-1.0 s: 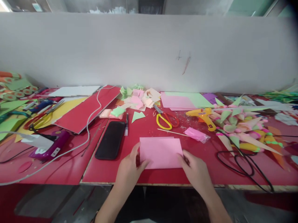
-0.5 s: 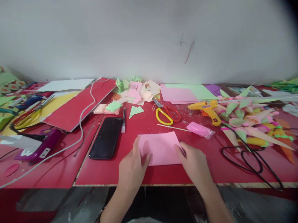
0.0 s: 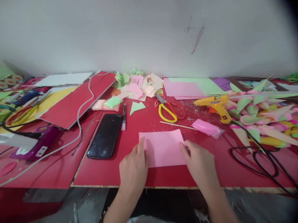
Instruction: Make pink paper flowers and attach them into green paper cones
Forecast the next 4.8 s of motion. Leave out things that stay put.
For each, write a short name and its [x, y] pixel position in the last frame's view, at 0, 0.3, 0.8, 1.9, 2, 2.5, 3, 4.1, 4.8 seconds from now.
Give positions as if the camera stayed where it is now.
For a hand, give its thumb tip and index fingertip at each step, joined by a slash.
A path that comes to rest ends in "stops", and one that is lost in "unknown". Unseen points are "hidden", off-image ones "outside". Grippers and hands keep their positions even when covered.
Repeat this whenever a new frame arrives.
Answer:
left hand: [143, 152]/[141, 139] [141, 151]/[142, 141] [137, 154]/[141, 140] [151, 163]/[177, 165] [150, 163]/[177, 165] [155, 164]/[176, 163] [152, 172]/[169, 163] [127, 179]/[142, 170] [128, 177]/[144, 169]
right hand: [180, 144]/[186, 153] [180, 144]/[184, 151] [180, 145]/[183, 150] [184, 143]/[186, 150] [184, 143]/[186, 149] [182, 145]/[189, 157] [184, 146]/[187, 155] [158, 183]/[155, 169] [193, 167]/[187, 156]

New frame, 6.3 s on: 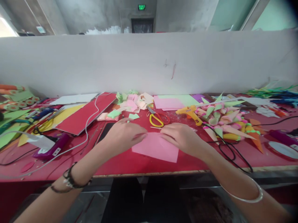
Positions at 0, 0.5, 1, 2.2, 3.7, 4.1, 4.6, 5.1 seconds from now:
pink paper sheet: [156, 147] [165, 151] [155, 132] [157, 146] [154, 140] stops
left hand: [146, 133]/[141, 137] [134, 131]/[132, 138] [149, 138]/[146, 145] [159, 150]/[154, 141] [152, 114]/[147, 123] [151, 114]/[141, 124] [150, 115]/[140, 125] [145, 122]/[140, 125]
right hand: [160, 135]/[162, 139] [173, 135]/[179, 144] [163, 136]/[164, 124] [154, 151]/[156, 144] [171, 126]/[165, 131] [169, 128]/[165, 135] [171, 128]/[170, 137] [174, 130]/[172, 137]

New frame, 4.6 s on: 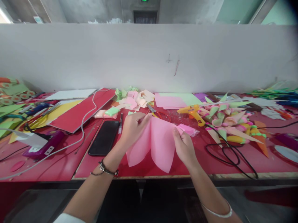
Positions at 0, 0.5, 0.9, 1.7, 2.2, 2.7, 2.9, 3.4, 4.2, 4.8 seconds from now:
pink paper sheet: [154, 142] [155, 142] [155, 144] [179, 138] [163, 150] [160, 147] [158, 146] stops
pink paper half sheet: hidden hidden hidden [123, 143] [125, 134] stops
left hand: [150, 115]/[139, 125] [144, 122]/[139, 125] [130, 129]/[128, 135] [120, 122]/[119, 125] [154, 157]/[160, 139] [154, 162]/[155, 135] [154, 159]/[155, 137] [156, 160]/[155, 136] [155, 162]/[154, 135] [152, 165]/[156, 149]
right hand: [172, 129]/[170, 139] [176, 131]/[173, 138] [174, 139]/[174, 149] [186, 142]/[183, 143] [177, 150]/[170, 142] [173, 150]/[170, 152] [160, 144]/[161, 148] [156, 141]/[161, 144] stops

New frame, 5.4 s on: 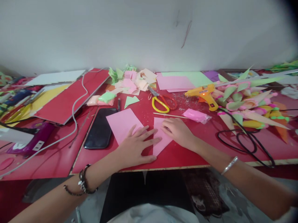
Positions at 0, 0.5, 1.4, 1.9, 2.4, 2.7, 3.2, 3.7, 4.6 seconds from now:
pink paper sheet: [162, 135] [164, 133] [166, 132] [166, 135] [172, 137] [170, 152] [163, 154] [157, 154] [154, 157]
pink paper half sheet: [124, 125] [124, 125] [124, 125] [126, 126] [127, 127] [133, 122] [133, 115] stops
left hand: [157, 158]/[161, 139] [157, 159]/[162, 139] [156, 159]/[161, 139] [142, 146]/[143, 129] [130, 154]/[132, 138] [134, 148]/[139, 132] [159, 166]/[160, 159] [145, 153]/[156, 158] [139, 162]/[147, 158]
right hand: [161, 127]/[164, 131] [168, 146]/[161, 146] [194, 135]/[184, 131] [177, 160]/[172, 141] [176, 165]/[171, 145] [184, 167]/[173, 158] [168, 163]/[160, 155] [167, 176]/[157, 153] [169, 164]/[157, 161]

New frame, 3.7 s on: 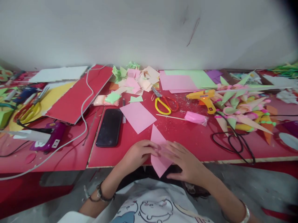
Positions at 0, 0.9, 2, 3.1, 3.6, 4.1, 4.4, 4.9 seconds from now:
pink paper sheet: [160, 152] [158, 155] [159, 144] [160, 144] [159, 143] [160, 144] [161, 144] [159, 146]
left hand: [150, 151]/[159, 156] [145, 160]/[151, 155] [150, 156]/[148, 154] [155, 167]/[162, 155] [142, 169]/[149, 154] [139, 166]/[146, 153] [138, 166]/[145, 154] [140, 158]/[146, 148]
right hand: [168, 170]/[160, 152] [170, 161]/[160, 159] [162, 153]/[163, 155] [164, 148]/[168, 154] [166, 154]/[154, 148] [182, 162]/[169, 155] [182, 157]/[171, 154] [168, 150]/[161, 152]

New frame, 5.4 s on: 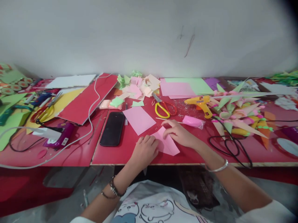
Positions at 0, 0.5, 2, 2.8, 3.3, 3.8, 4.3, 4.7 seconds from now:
pink paper sheet: [164, 142] [163, 142] [159, 144] [155, 142] [156, 143] [154, 143] [155, 142] [155, 140]
small pink paper strip: hidden hidden [169, 142] [175, 142] [188, 144] [145, 110] [137, 86] [137, 88]
left hand: [157, 149]/[159, 142] [158, 144]/[157, 133] [159, 144]/[160, 136] [159, 148]/[162, 136] [161, 148]/[162, 136] [142, 110]/[141, 117] [135, 88]/[135, 86] [151, 148]/[160, 130]
right hand: [170, 133]/[165, 140] [166, 131]/[163, 128] [169, 133]/[170, 138] [177, 141]/[180, 149] [190, 144]/[194, 153] [165, 141]/[163, 134] [166, 147]/[162, 137] [172, 144]/[164, 144]

